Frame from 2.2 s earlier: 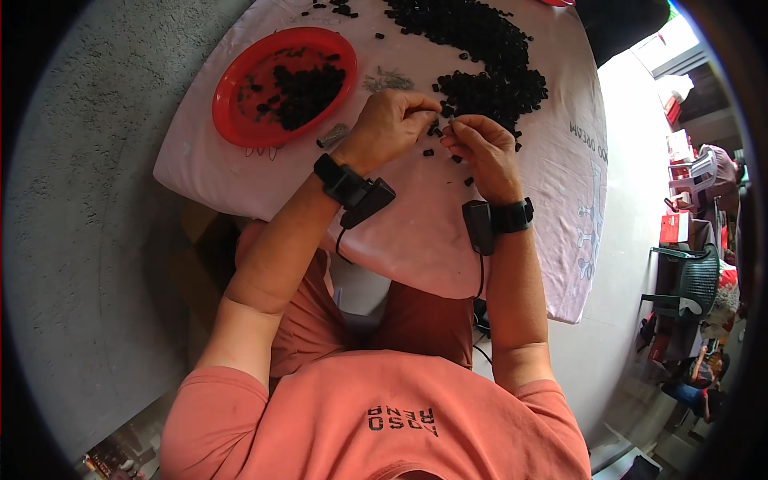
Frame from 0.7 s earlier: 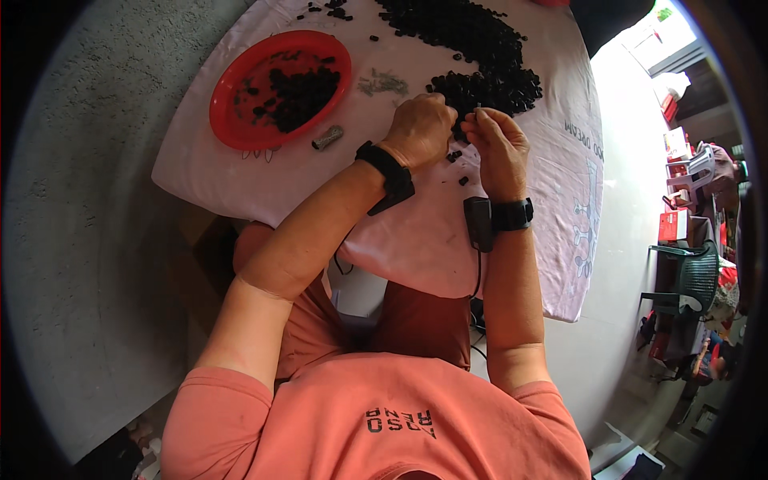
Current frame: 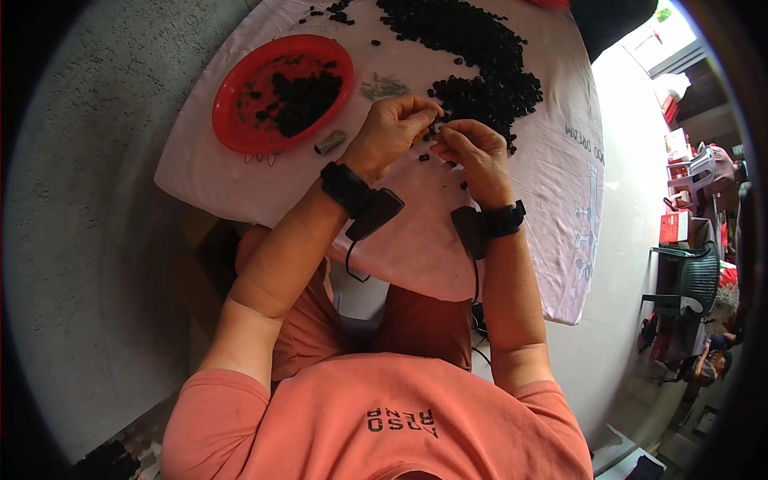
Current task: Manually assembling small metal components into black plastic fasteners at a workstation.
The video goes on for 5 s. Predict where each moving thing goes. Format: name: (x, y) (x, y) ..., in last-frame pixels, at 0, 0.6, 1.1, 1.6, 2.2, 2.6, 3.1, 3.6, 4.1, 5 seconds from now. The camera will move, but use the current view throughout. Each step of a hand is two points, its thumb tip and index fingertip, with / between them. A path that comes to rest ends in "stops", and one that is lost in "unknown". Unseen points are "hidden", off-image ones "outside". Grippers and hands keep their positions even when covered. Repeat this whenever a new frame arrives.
small black plastic fastener: (438, 128) (439, 130) (439, 129) (442, 129) (440, 129) (439, 131) (440, 132) (443, 129) (442, 127) (421, 101)
left hand: (434, 112)/(442, 114) (431, 109)/(440, 110) (430, 119)/(434, 113) (437, 124)/(439, 118) (435, 122)/(436, 117) (433, 122)/(435, 116) (433, 126)/(437, 122) (443, 141)/(452, 121) (439, 137)/(447, 121) (425, 108)/(427, 97)
right hand: (448, 130)/(441, 130) (450, 130)/(442, 129) (448, 131)/(441, 131) (446, 133)/(441, 131) (448, 131)/(443, 127) (445, 134)/(442, 128) (445, 135)/(445, 128) (455, 131)/(454, 122) (452, 131)/(446, 121) (473, 121)/(464, 108)

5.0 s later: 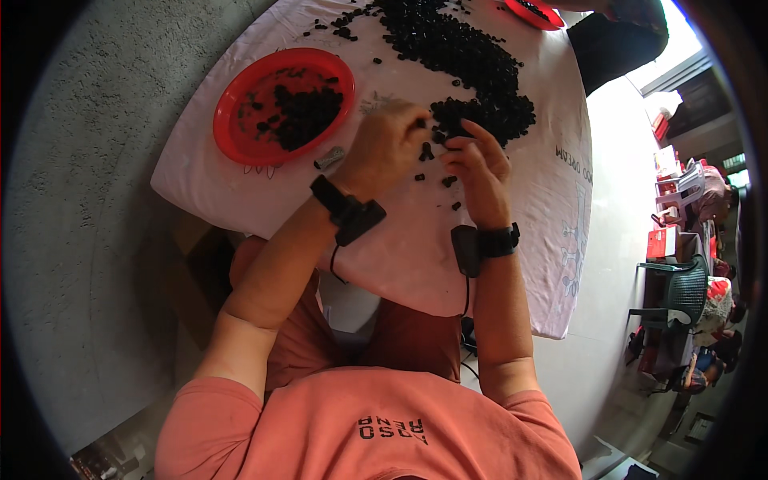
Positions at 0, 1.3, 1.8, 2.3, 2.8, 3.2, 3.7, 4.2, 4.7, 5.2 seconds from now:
left hand: (423, 130)/(426, 119) (409, 146)/(422, 134) (431, 128)/(445, 107) (435, 128)/(452, 110) (459, 128)/(472, 113) (418, 129)/(429, 114) (391, 128)/(398, 121) (410, 140)/(417, 138) (415, 144)/(420, 141) (440, 147)/(442, 139)
right hand: (468, 144)/(461, 131) (505, 142)/(498, 133) (504, 145)/(495, 138) (513, 147)/(506, 138) (514, 148)/(512, 137) (510, 142)/(507, 133) (463, 153)/(463, 146) (453, 159)/(452, 151) (450, 156)/(449, 148) (447, 158)/(445, 150)

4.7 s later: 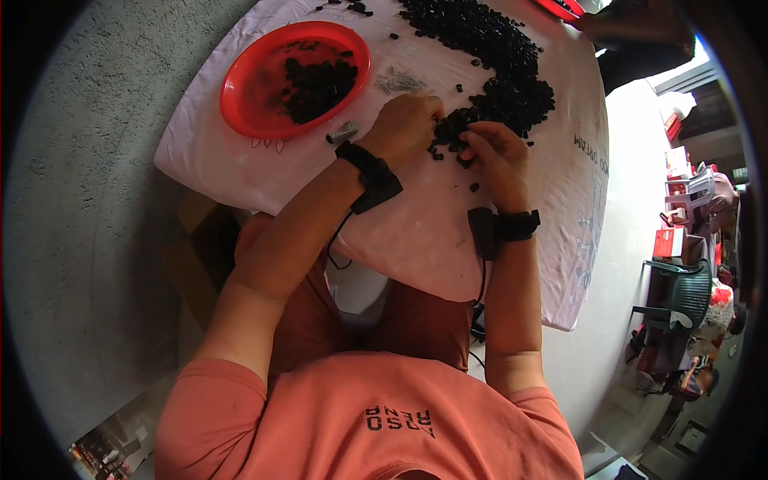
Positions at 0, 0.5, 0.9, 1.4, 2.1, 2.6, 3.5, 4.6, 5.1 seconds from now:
small black plastic fastener: (463, 131) (465, 127) (479, 126) (483, 122) (461, 127) stops
left hand: (433, 122)/(438, 119) (460, 127)/(462, 118) (401, 98)/(408, 94) (405, 107)/(409, 103) (421, 116)/(420, 112) (430, 117)/(435, 109) (407, 110)/(415, 109) (447, 125)/(452, 120) (453, 128)/(458, 124)
right hand: (469, 136)/(468, 128) (466, 138)/(464, 130) (483, 131)/(481, 128) (487, 128)/(488, 118) (463, 134)/(458, 122) (460, 135)/(454, 126) (462, 133)/(455, 125) (458, 135)/(449, 129) (461, 135)/(451, 133)

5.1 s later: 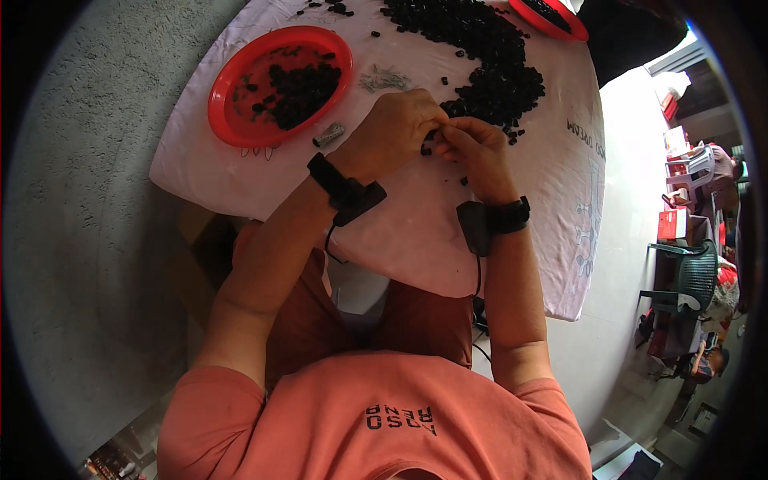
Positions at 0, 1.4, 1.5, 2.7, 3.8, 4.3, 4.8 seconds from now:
small black plastic fastener: (443, 125) (471, 118) (470, 118) (441, 125) stops
left hand: (438, 122)/(443, 117) (420, 135)/(424, 129) (422, 137)/(425, 131) (427, 116)/(434, 116) (427, 129)/(432, 118) (426, 123)/(439, 109) (423, 122)/(441, 112)
right hand: (448, 129)/(438, 127) (483, 115)/(475, 111) (482, 115)/(474, 112) (452, 123)/(443, 124) (451, 125)/(444, 125) stops

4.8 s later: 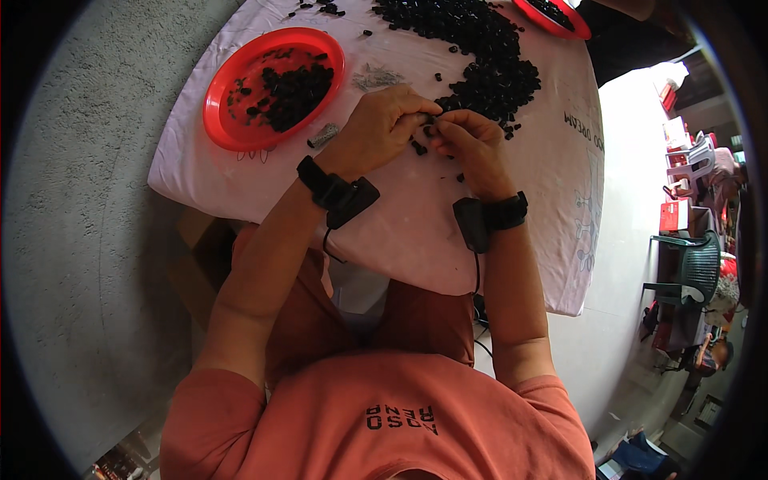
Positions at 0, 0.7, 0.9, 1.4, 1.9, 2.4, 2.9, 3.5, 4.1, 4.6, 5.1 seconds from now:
left hand: (417, 119)/(435, 108) (427, 116)/(432, 110) (429, 115)/(433, 109) (423, 114)/(427, 108) (428, 114)/(432, 113) (432, 122)/(431, 119) (415, 120)/(424, 115) (422, 108)/(428, 103) (418, 106)/(423, 97) (428, 108)/(431, 102) (422, 111)/(430, 105)

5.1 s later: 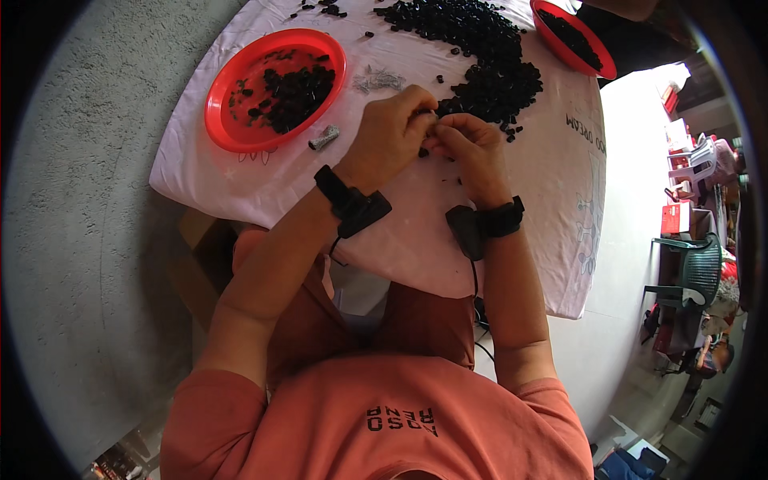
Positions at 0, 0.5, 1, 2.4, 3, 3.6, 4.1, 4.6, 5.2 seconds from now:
left hand: (424, 113)/(432, 107) (418, 115)/(431, 103) (419, 119)/(432, 106) (421, 119)/(432, 108) (426, 117)/(438, 107) (437, 134)/(450, 108) (436, 134)/(449, 108) (438, 132)/(446, 108) (431, 123)/(437, 109)
right hand: (439, 128)/(434, 126) (437, 130)/(432, 127) (436, 128)/(433, 124) (439, 128)/(439, 117) (442, 128)/(444, 118) (449, 123)/(451, 114) (449, 122)/(453, 113) (452, 121)/(450, 110) (442, 122)/(430, 109)

